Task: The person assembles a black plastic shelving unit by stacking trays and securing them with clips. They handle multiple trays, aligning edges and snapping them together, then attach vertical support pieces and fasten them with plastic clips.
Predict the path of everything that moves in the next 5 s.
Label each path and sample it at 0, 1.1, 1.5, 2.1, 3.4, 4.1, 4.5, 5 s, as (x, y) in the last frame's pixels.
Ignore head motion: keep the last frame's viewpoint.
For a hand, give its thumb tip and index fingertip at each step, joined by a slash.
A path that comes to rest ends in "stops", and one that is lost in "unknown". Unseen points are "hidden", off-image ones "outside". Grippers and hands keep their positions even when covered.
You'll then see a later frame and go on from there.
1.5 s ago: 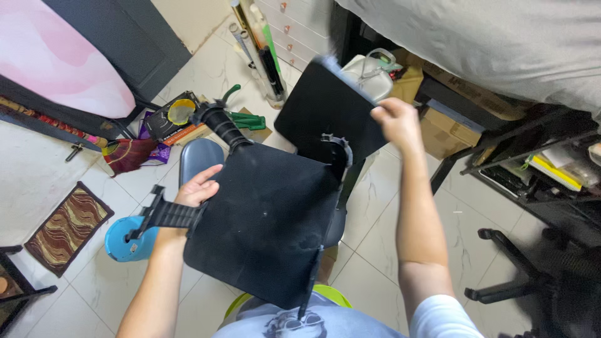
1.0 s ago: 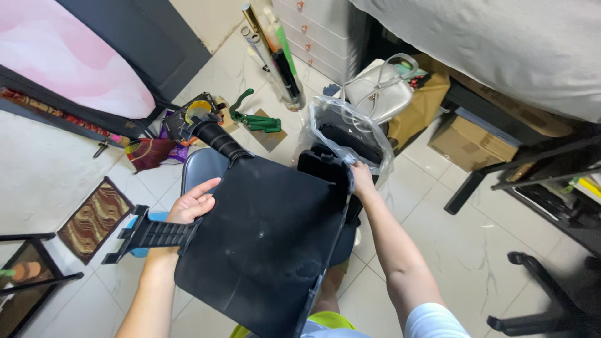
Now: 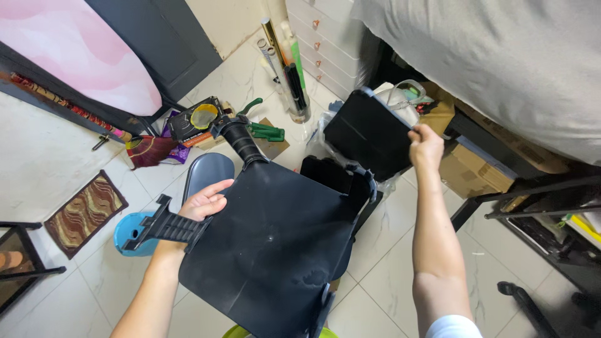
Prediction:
black plastic shelving unit: (269, 239) (282, 257) outside outside (252, 304) (266, 293) stops
black square ribbed tray: (370, 134) (357, 98) (275, 161) (327, 227) (286, 142) (337, 127) (340, 89) (321, 81)
left hand: (224, 203)/(233, 184) (244, 198)/(239, 172) (197, 110)/(146, 44) (218, 180)/(206, 178) (223, 142)/(225, 132) (213, 153)/(220, 130) (206, 140)/(216, 124) (191, 122)/(217, 101)
right hand: (411, 132)/(414, 127) (445, 198)/(447, 177) (386, 212)/(376, 162) (439, 220)/(451, 144) (379, 248)/(403, 201) (377, 212)/(399, 198) (378, 204)/(413, 180) (376, 204)/(407, 177)

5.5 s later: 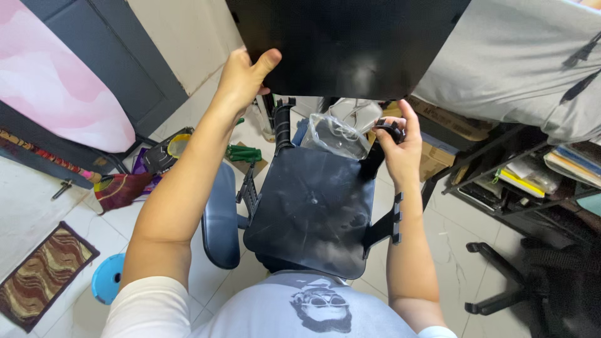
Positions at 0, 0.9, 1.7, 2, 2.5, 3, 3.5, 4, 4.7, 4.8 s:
black plastic shelving unit: (314, 208) (313, 202) (314, 192) (314, 191) (313, 192) (303, 205) stops
black square ribbed tray: (343, 39) (448, 79) (437, 109) (465, 100) (478, 94) (454, 88) (372, 97) (361, 93) (361, 95) (359, 98)
left hand: (281, 53)/(273, 54) (253, 94)/(258, 78) (260, 200)/(265, 179) (261, 202)/(266, 183) (250, 206)/(260, 184) (222, 155)/(234, 135) (278, 132)/(281, 114) (281, 128)/(284, 110) (281, 68)/(277, 72) (281, 71)/(279, 74)
right hand: (378, 131)/(401, 102) (482, 121)/(489, 94) (446, 155)/(436, 144) (458, 154)/(453, 138) (459, 155)/(463, 135) (446, 157)/(459, 133) (396, 163)/(402, 143) (387, 157)/(393, 140) (427, 79)/(437, 70) (424, 86)/(432, 75)

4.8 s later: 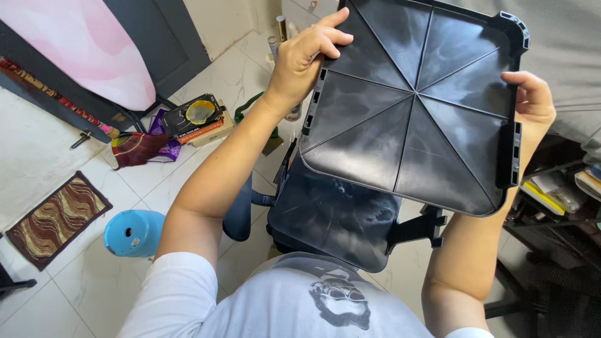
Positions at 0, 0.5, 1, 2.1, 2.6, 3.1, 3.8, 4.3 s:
black square ribbed tray: (415, 94) (404, 91) (422, 78) (426, 64) (441, 67) (483, 38) (384, 158) (372, 168)
left hand: (332, 51)/(332, 54) (322, 48)/(326, 51) (322, 69)/(326, 45) (326, 64)/(341, 50) unknown
right hand: (490, 91)/(503, 80) (515, 97)/(523, 66) (510, 84)/(521, 44) (522, 63)/(538, 33) (525, 45)/outside (524, 150)/(586, 72) (463, 156)/(458, 134) (446, 149)/(464, 127)

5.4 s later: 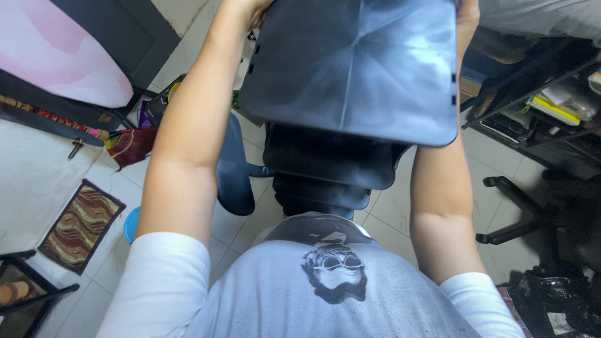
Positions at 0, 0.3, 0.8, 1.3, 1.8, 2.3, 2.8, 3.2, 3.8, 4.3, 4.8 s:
black plastic shelving unit: (329, 169) (329, 168) (332, 164) (340, 152) (332, 178) (327, 176) (325, 170) (349, 155) (350, 158) (350, 158) (316, 174)
black square ribbed tray: (357, 52) (364, 46) (383, 49) (391, 39) (377, 75) (379, 71) (396, 73) (408, 66) (405, 68) (400, 72) (389, 85)
left hand: outside outside (265, 88)/(277, 60) (302, 108)/(301, 92) (281, 75)/(300, 62) (298, 79)/(309, 62) (313, 72)/(336, 68) (362, 78)/(382, 65) (358, 76)/(377, 61) (356, 81)/(375, 71) (326, 91)/(326, 66)
right hand: (429, 1)/outside outside outside outside (443, 11)/outside (484, 18)/outside (351, 140)/(322, 100) (408, 127)/(381, 84) (395, 140)/(369, 100) (394, 150)/(361, 110) (346, 176)/(330, 136)

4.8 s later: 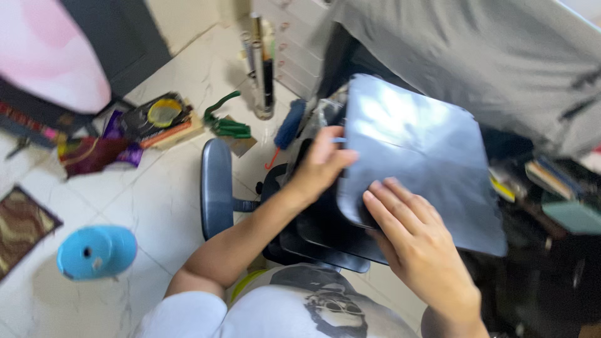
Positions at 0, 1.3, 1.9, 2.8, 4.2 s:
black plastic shelving unit: (333, 225) (356, 215) (357, 215) (368, 225) (347, 226)
black square ribbed tray: (416, 160) (347, 101) (340, 107) (322, 121) (284, 154)
left hand: (352, 153)/(349, 130) (361, 166)/(377, 156) (351, 176)/(363, 168) (333, 208)/(351, 192) (387, 73)/(374, 59)
right hand: (380, 234)/(372, 197) (362, 186)/(367, 140) (353, 185)/(352, 138) (367, 171)/(372, 145) (362, 121)/(366, 106)

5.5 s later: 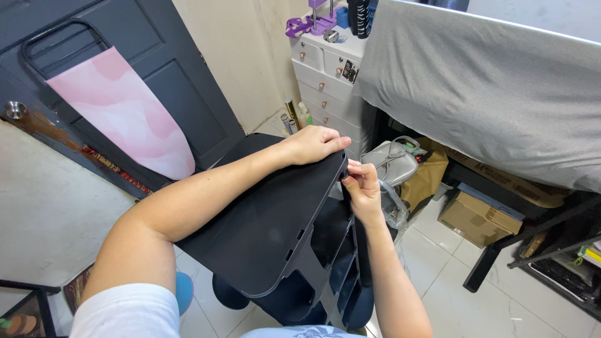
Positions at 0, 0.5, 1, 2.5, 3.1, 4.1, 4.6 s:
black plastic shelving unit: (315, 268) (314, 264) (316, 262) (310, 257) (302, 265) (285, 273) (285, 268)
black square ribbed tray: (263, 211) (265, 211) (267, 211) (336, 171) (331, 186) (362, 253) (358, 260)
left hand: (349, 141)/(335, 151) (349, 142)/(333, 149) (347, 143)/(341, 152) (243, 175)/(267, 177) (265, 179)/(285, 175) (305, 167)/(326, 175) (309, 159)/(332, 156)
right hand: (344, 178)/(350, 170) (344, 178)/(350, 170) (348, 179)/(351, 158) (402, 153)/(406, 143) (408, 216)/(395, 202) (426, 279)/(435, 244) (301, 153)/(313, 153)

